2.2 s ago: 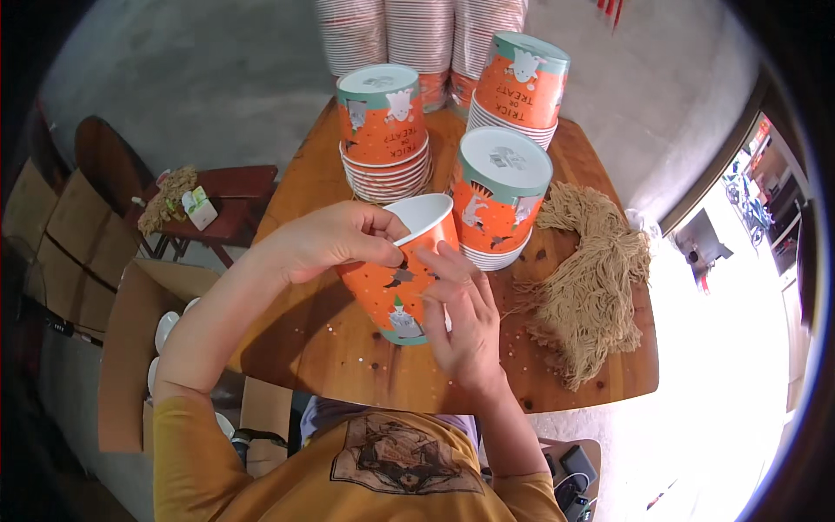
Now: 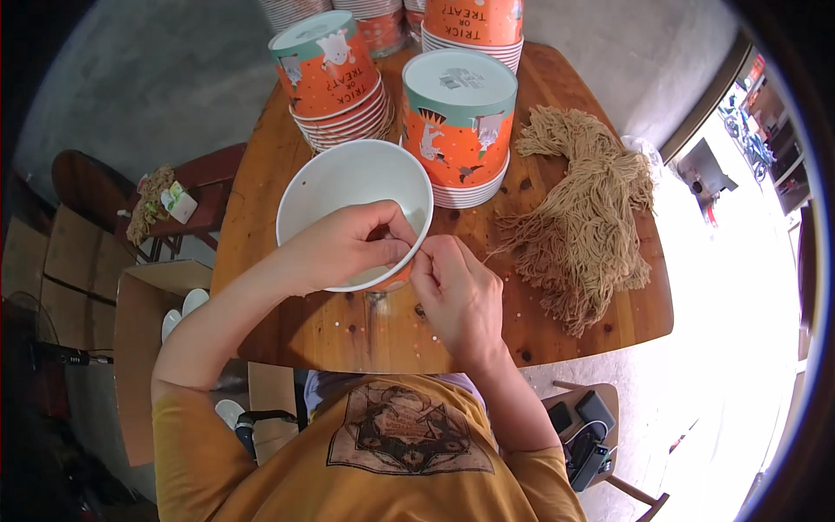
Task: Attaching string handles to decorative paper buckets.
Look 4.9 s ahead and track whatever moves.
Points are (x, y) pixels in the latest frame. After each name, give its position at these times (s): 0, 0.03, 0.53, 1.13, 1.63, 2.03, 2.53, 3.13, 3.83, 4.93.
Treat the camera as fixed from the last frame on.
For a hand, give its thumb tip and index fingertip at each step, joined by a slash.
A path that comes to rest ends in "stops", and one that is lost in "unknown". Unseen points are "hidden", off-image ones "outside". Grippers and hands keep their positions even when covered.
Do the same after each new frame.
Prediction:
piece of tan twine: hidden hidden (419, 224) (441, 228) (451, 225) (430, 241) (408, 246) (441, 233) (444, 245) (441, 241)
left hand: (405, 252)/(407, 252) (405, 252)/(406, 252) (394, 213)/(399, 197) (424, 234)/(431, 229) (437, 236)/(441, 237) (435, 229)/(438, 230) (422, 224)/(430, 220) (422, 243)/(427, 220) (419, 246)/(424, 228) (393, 240)/(415, 211)
right hand: (422, 259)/(430, 258) (422, 259)/(431, 261) (421, 236)/(431, 221) (442, 229)/(447, 224) (466, 209)/(467, 198) (437, 250)/(448, 241) (443, 273)/(426, 235) (445, 245)/(454, 226) (437, 247)/(447, 241) (429, 250)/(441, 247)

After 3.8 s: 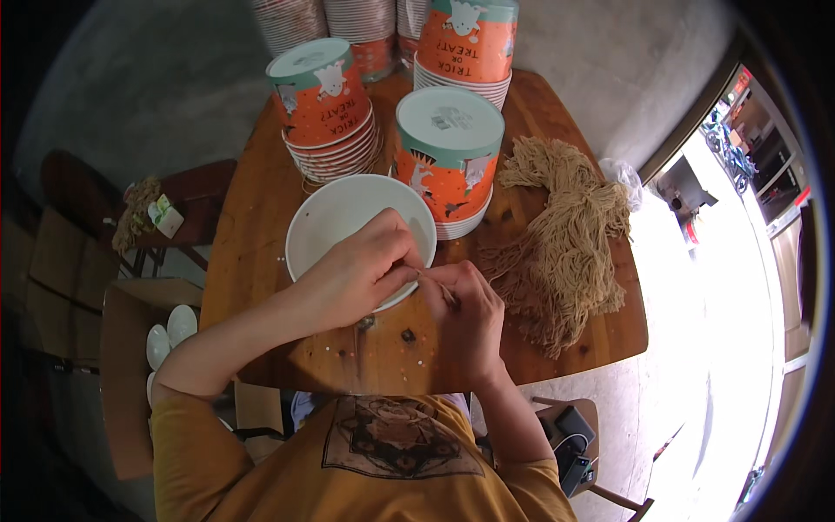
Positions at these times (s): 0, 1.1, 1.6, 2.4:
left hand: (408, 280)/(413, 264) (383, 274)/(405, 248) (400, 276)/(411, 258) (405, 268)/(405, 240)

